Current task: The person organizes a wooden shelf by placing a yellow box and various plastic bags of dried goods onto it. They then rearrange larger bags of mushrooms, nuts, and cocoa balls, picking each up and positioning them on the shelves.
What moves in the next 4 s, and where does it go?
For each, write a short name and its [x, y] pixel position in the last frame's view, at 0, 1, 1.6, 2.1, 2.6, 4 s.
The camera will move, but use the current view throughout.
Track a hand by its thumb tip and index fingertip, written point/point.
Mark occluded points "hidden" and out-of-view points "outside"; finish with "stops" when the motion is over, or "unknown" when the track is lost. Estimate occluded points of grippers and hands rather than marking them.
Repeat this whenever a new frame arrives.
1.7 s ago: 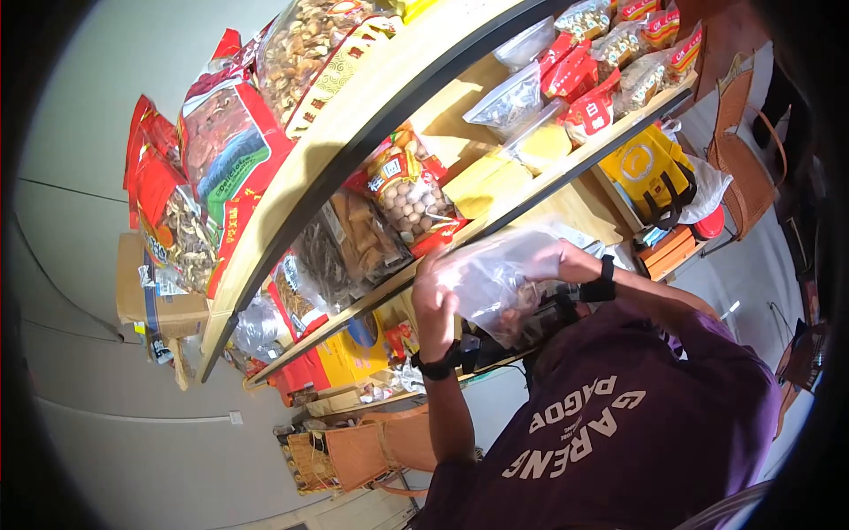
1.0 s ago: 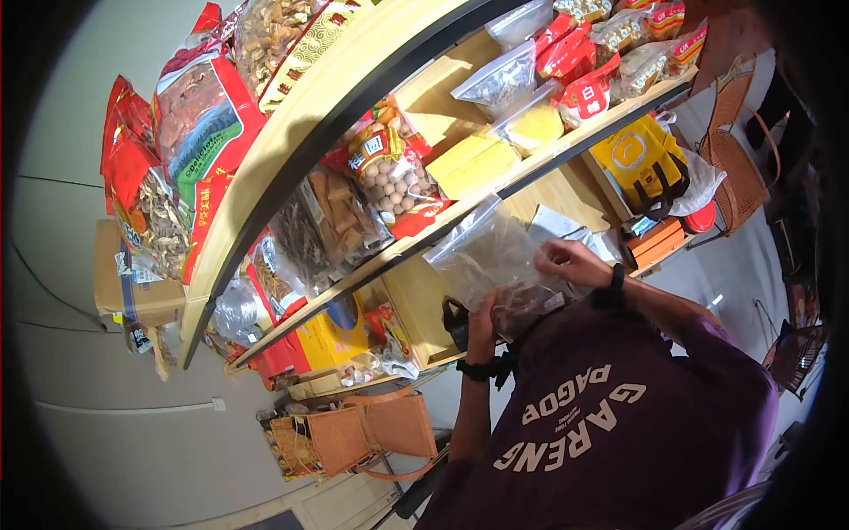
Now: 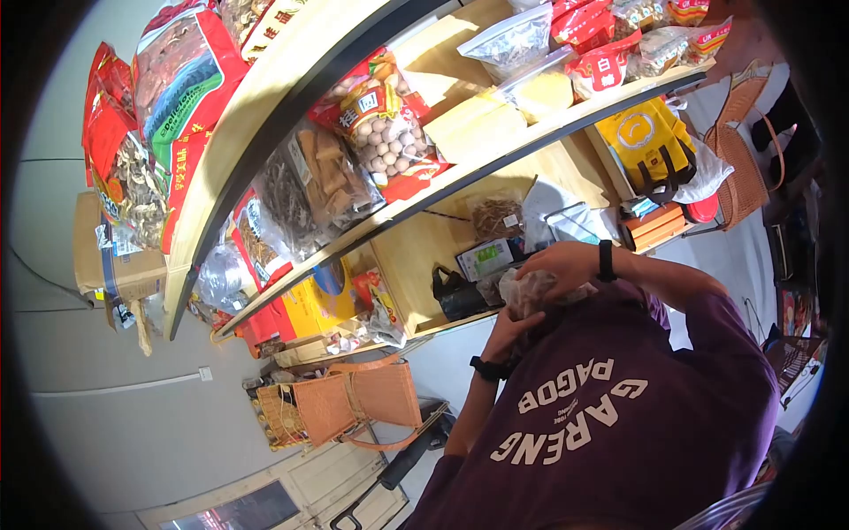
clear zip bag of pale dried pieces: [528, 291] [541, 291] [506, 287] [480, 240] [426, 66] [448, 91]
left hand: [539, 314]/[529, 294] [527, 306]/[525, 282] [493, 311]/[483, 287] [450, 274]/[434, 232] [413, 104]/[381, 72] [484, 252]/[473, 241]
right hand: [548, 303]/[519, 274] [559, 283]/[522, 265] [536, 296]/[516, 268] [509, 245]/[486, 209] [465, 53]/[434, 30] [548, 293]/[549, 280]

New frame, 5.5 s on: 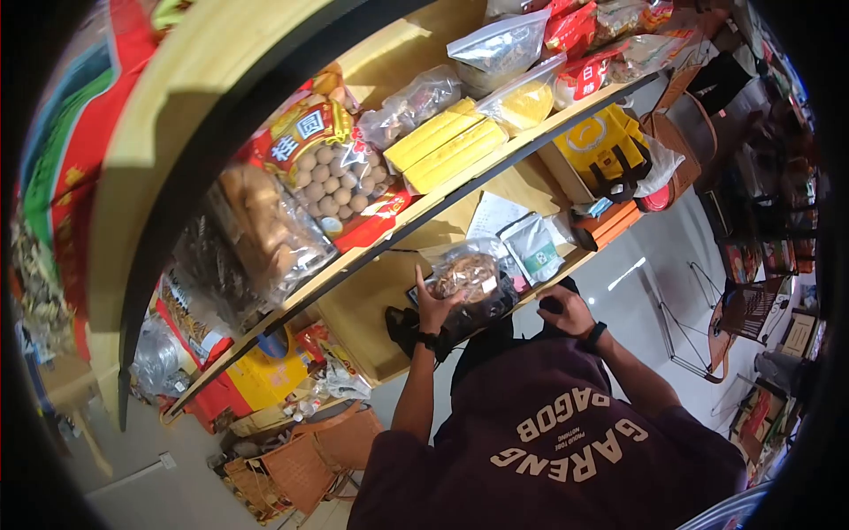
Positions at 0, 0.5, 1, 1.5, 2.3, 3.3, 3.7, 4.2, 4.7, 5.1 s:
clear bag of brown dried roots: [467, 274] [477, 325] [500, 344] [500, 326] [362, 69] [409, 61] [388, 73] stops
left hand: [463, 292]/[421, 266] [481, 348]/[432, 298] [500, 375]/[488, 313] [487, 352]/[489, 310] [374, 93]/[333, 49] [379, 92]/[376, 36] [476, 306]/[471, 257] [455, 340]/[436, 317] [463, 325]/[450, 292] [463, 333]/[461, 323]
right hand: [541, 316]/[541, 298] [516, 357]/[484, 323] [526, 365]/[496, 345] [534, 345]/[496, 319] [517, 315]/[509, 314] [515, 317]/[504, 308] [503, 322]/[494, 311] [506, 310]/[500, 280] [496, 311]/[486, 288] [504, 311]/[499, 307]

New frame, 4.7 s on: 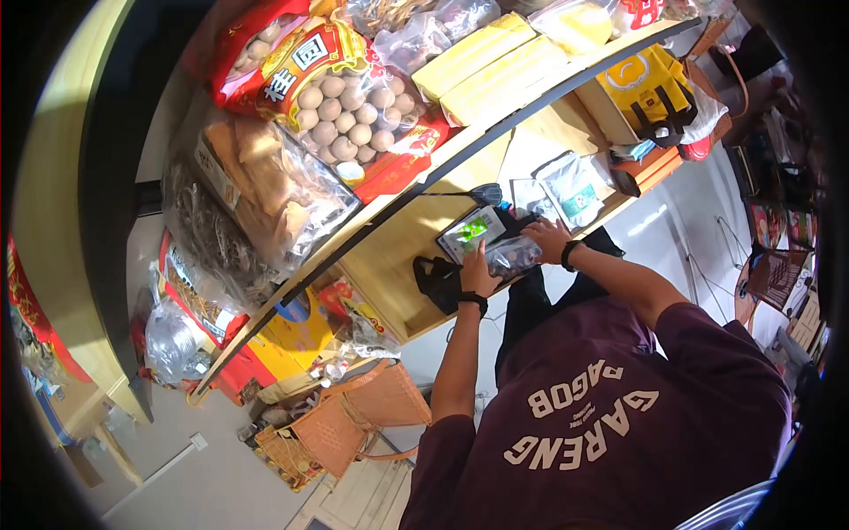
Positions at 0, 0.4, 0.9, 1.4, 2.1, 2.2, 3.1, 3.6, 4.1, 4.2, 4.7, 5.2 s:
clear bag of dark dried goods: [513, 254] [516, 272] [528, 257] [510, 205] hidden hidden hidden hidden hidden hidden hidden hidden
left hand: [500, 275]/[485, 239] [501, 285]/[498, 273] [514, 286]/[498, 267] [472, 249]/[450, 212] outside outside outside [474, 277]/[467, 268] [503, 277]/[505, 269] [511, 263]/[508, 245] [437, 288]/[439, 257] [531, 356]/[530, 345]
right hand: [535, 259]/[524, 234] [544, 260]/[538, 255] [548, 238]/[539, 230] [599, 165]/[590, 128] [541, 296]/[522, 278] [547, 300]/[531, 279] [563, 274]/[551, 257] [564, 278]/[556, 267] [546, 274]/[540, 267] [534, 275]/[526, 267] [472, 355]/[455, 316] [549, 436]/[534, 417]

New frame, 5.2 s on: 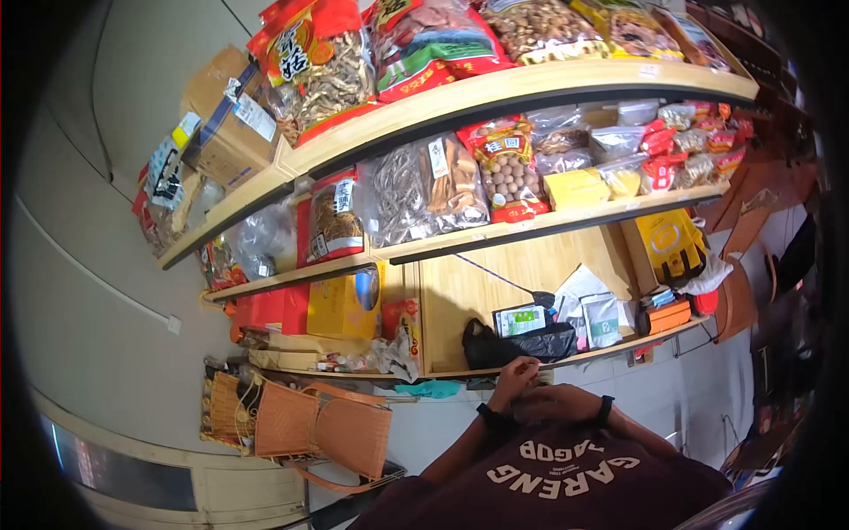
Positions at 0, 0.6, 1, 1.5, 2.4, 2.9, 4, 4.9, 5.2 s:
left hand: [537, 365]/[538, 362] [463, 458]/[463, 457] [401, 490]/[403, 491] [361, 521]/[364, 523] [424, 427]/[428, 426] [415, 407]/[418, 405] [449, 361]/[452, 355] [457, 362]/[461, 354] [457, 370]/[464, 365]
right hand: [533, 412]/[525, 398] [570, 461]/[567, 454] [562, 509]/[565, 502] [531, 504]/[535, 502] [470, 441]/[468, 436] [510, 376]/[511, 372] [520, 344]/[519, 345] [521, 341]/[529, 341] [522, 347]/[529, 347]

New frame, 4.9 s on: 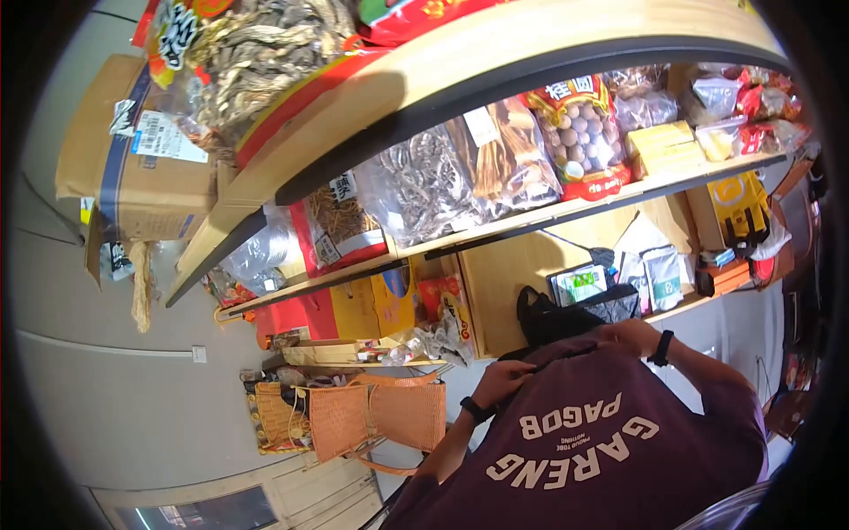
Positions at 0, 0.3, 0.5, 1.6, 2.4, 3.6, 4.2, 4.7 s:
red and yellow bag of dried mushrooms: [259, 60] [259, 60] [259, 60] [176, 35] [65, 171] [499, 292] [500, 275] [499, 259]
left hand: [531, 377]/[534, 365] [531, 384]/[537, 374] [527, 370]/[530, 359] [219, 118]/[194, 95] [195, 281]/[125, 276] [486, 316]/[475, 299] [478, 269]/[471, 258] [464, 355]/[467, 351]
right hand: [602, 347]/[609, 341] [603, 353]/[607, 347] [599, 352]/[601, 344] [300, 98]/outside [242, 320]/[185, 32] [520, 328]/[532, 288] [507, 263]/[517, 236] [548, 326]/[543, 317]

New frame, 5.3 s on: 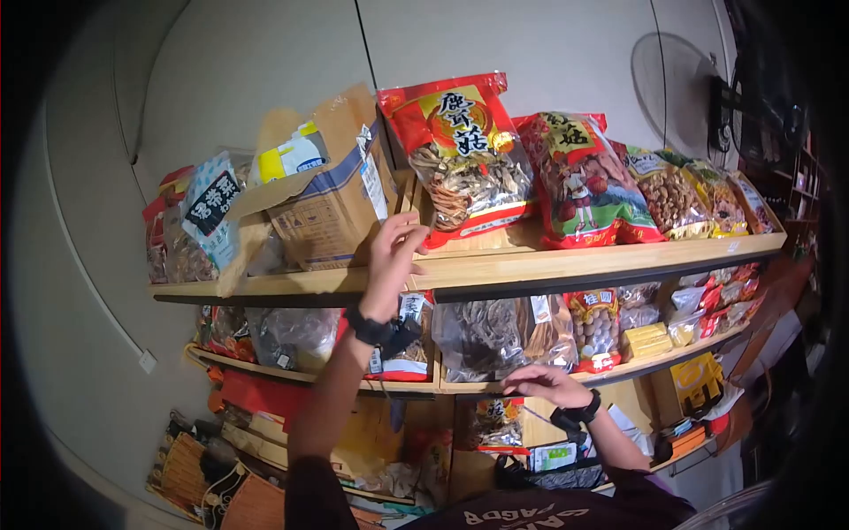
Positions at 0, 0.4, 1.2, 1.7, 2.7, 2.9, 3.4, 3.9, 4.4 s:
red and yellow bag of dried mushrooms: [460, 156] [460, 154] [463, 141] [436, 114] [453, 460] [470, 466] [490, 441] [486, 449] [486, 448]
left hand: [425, 236]/[418, 220] [455, 184]/[443, 181] [470, 171]/[455, 155] [445, 188]/[394, 156] [444, 504]/[439, 486] [458, 504]/[454, 489] [476, 465]/[467, 457] [466, 490]/[461, 481] [466, 494]/[459, 474]
right hand: [524, 391]/[511, 380] [513, 428]/[497, 423] [532, 438]/[525, 431] [535, 421]/[531, 416] [498, 503]/[503, 451] [494, 509]/[500, 466] [502, 472]/[512, 452] [529, 502]/[533, 495] [532, 510]/[533, 505]

